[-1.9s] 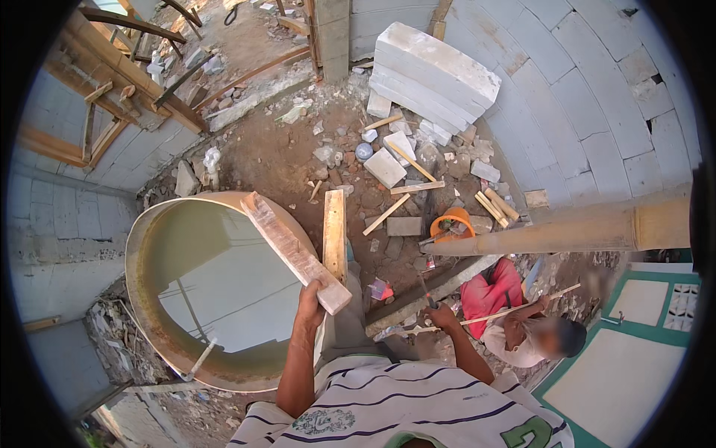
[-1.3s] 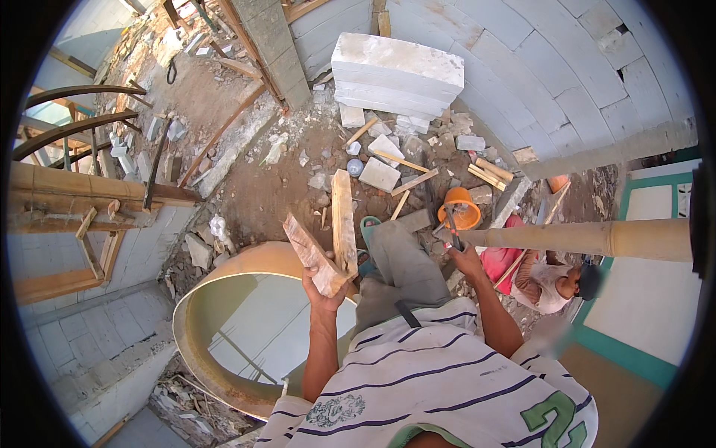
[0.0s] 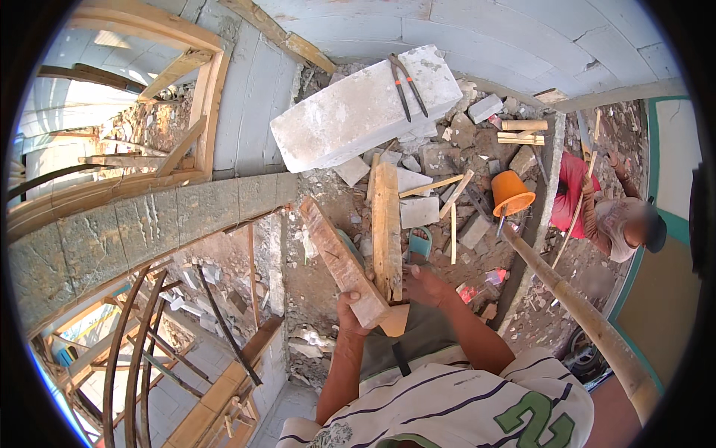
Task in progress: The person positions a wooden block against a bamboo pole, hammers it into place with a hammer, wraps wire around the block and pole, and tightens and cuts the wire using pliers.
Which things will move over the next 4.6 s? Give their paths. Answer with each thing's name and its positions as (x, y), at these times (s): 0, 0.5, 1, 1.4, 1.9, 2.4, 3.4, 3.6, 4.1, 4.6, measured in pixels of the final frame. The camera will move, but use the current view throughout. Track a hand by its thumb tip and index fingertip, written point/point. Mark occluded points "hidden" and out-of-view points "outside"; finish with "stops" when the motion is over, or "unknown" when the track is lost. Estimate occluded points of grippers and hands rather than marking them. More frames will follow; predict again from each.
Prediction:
long reddish wooden plank: (342, 263) (319, 147) (335, 104) (345, 112) (345, 112) (345, 112) (345, 112) (345, 112) (345, 112) hidden
yellowish wooden block with nails: (386, 232) (443, 222) (426, 265) (423, 255) (425, 238) (426, 253) (465, 312) (480, 311) (503, 311) (512, 293)
claw hammer with wooden handle: (373, 179) (373, 179) (373, 179) (373, 179) (374, 171) (364, 198) (435, 278) (451, 292) (517, 300) (533, 294)
left hand: (353, 296)/(367, 273) (329, 197)/(335, 189) (296, 149)/(296, 129) (320, 184)/(324, 172) (372, 178)/(373, 175) (351, 199)/(350, 194) (413, 285)/(419, 269) (435, 296)/(441, 284) (505, 303)/(506, 291) (527, 295)/(528, 282)
right hand: (407, 264)/(389, 265) (415, 246)/(416, 241) (408, 280)/(411, 282) (406, 277)/(418, 277) (412, 261)/(424, 257) (414, 273)/(424, 273) (451, 318)/(448, 318) (464, 315)/(461, 320) (493, 310)/(489, 318) (502, 290)/(497, 302)

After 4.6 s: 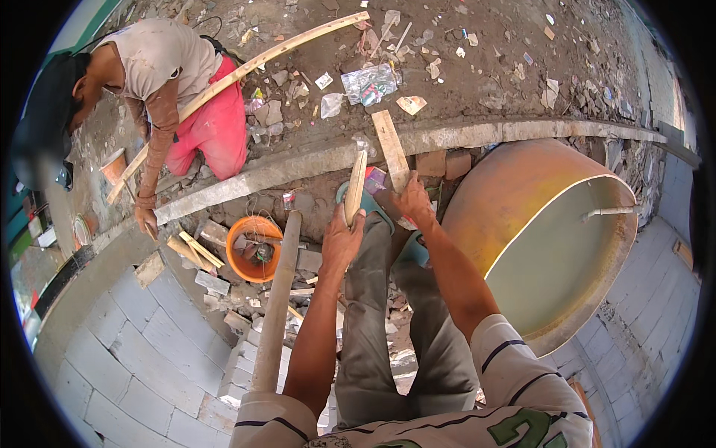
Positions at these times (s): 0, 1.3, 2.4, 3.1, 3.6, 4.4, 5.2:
yellowish wooden block with nails: (392, 151) (386, 141) (385, 144) (392, 142) (385, 140) (389, 141) (409, 159)
claw hammer with wooden handle: (356, 187) (355, 114) (360, 137) (372, 129) (365, 140) (364, 122) (362, 175)
left hand: (361, 211)/(341, 203) (365, 142)/(351, 144) (362, 160)/(349, 163) (370, 155)/(356, 157) (366, 156)/(353, 157) (371, 150)/(356, 151) (391, 205)/(370, 185)
right hand: (388, 192)/(415, 172) (387, 186)/(410, 167) (386, 182)/(405, 169) (388, 177)/(408, 164) (385, 176)/(407, 162) (388, 179)/(410, 164) (391, 177)/(391, 180)

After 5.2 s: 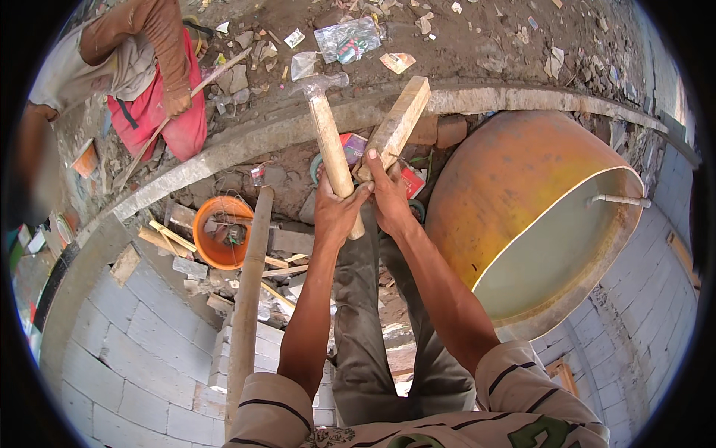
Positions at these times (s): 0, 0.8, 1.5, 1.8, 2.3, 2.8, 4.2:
yellowish wooden block with nails: (394, 128) (367, 127) (362, 104) (359, 105) (363, 104) (358, 103) (392, 137)
claw hammer with wooden handle: (333, 151) (320, 61) (330, 64) (328, 87) (332, 49) (331, 75) (296, 181)
left hand: (371, 186)/(346, 161) (330, 89)/(314, 74) (335, 97)/(316, 99) (328, 112)/(308, 111) (341, 89)/(319, 89) (330, 96)/(311, 96) (324, 194)/(316, 194)
right hand: (371, 152)/(372, 153) (394, 178)/(410, 145) (360, 147)/(387, 134) (357, 147)/(381, 134) (361, 149)/(387, 134) (356, 149)/(384, 128) (403, 167)/(393, 166)

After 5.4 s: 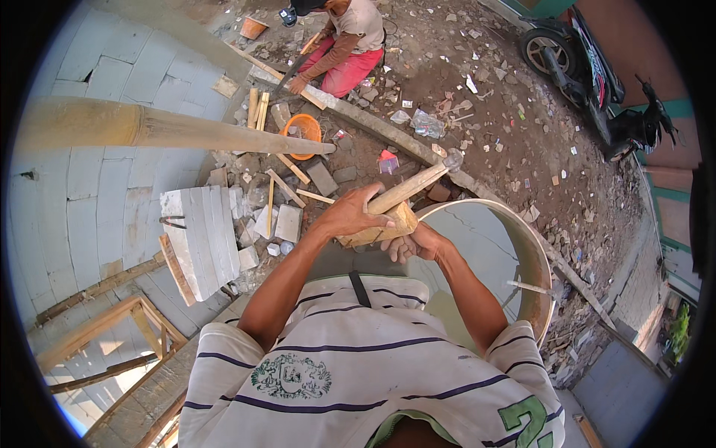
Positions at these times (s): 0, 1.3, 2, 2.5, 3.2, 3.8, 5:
yellowish wooden block with nails: (378, 228) (332, 280) (288, 286) (290, 205) (275, 204) hidden hidden
claw hammer with wooden handle: (407, 188) (293, 257) (229, 268) (218, 281) (215, 262) (117, 182) hidden
left hand: (391, 226)/(381, 193) (298, 246)/(305, 247) (251, 287)/(244, 263) (232, 315)/(227, 300) (237, 281)/(230, 267) (137, 197)/(134, 183) unknown
right hand: (399, 208)/(386, 236) (324, 291)/(328, 274) (310, 308)/(306, 279) (315, 228)/(304, 200) (281, 239)/(281, 197) unknown

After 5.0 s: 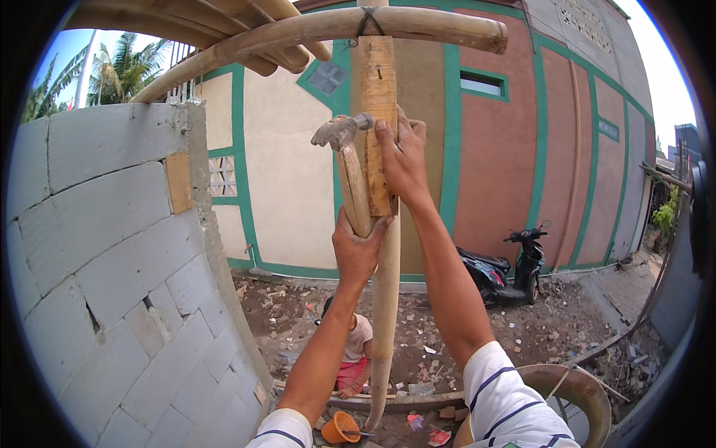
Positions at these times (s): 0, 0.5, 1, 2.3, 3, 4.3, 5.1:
claw hammer with wooden handle: (352, 185) (352, 187) (345, 185) (326, 185) (327, 176) (296, 241) (321, 98)
left hand: (387, 217)/(367, 205) (387, 215)/(367, 203) (385, 214)/(365, 198) (359, 215)/(337, 211) (332, 216)/(311, 204) (304, 263)/(293, 252) (326, 142)/(299, 120)
right hand: (378, 124)/(389, 104) (396, 152)/(411, 130) (383, 200)/(400, 157) (368, 147)/(377, 124) stops

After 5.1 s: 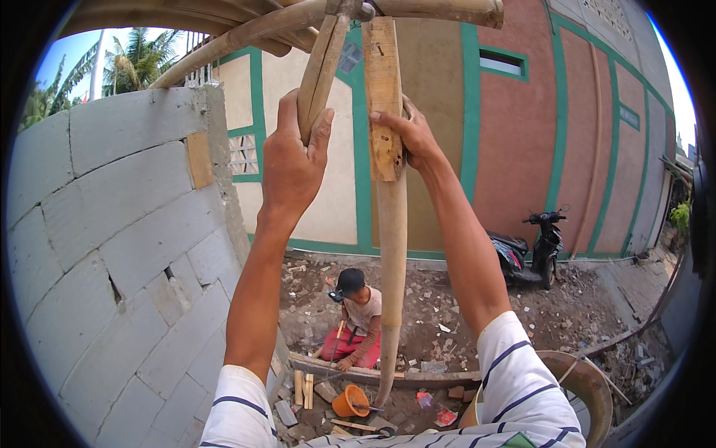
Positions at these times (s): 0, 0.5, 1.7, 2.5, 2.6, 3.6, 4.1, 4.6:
claw hammer with wooden handle: (321, 74) (333, 104) (340, 90) (340, 92) (338, 93) (255, 26) (295, 20) (309, 134)
left hand: (327, 112)/(303, 94) (339, 138)/(317, 121) (342, 120)/(322, 112) (340, 125)/(319, 123) (339, 127)/(318, 125) (306, 51)/(279, 61) (328, 49)/(303, 50) (327, 147)/(317, 161)

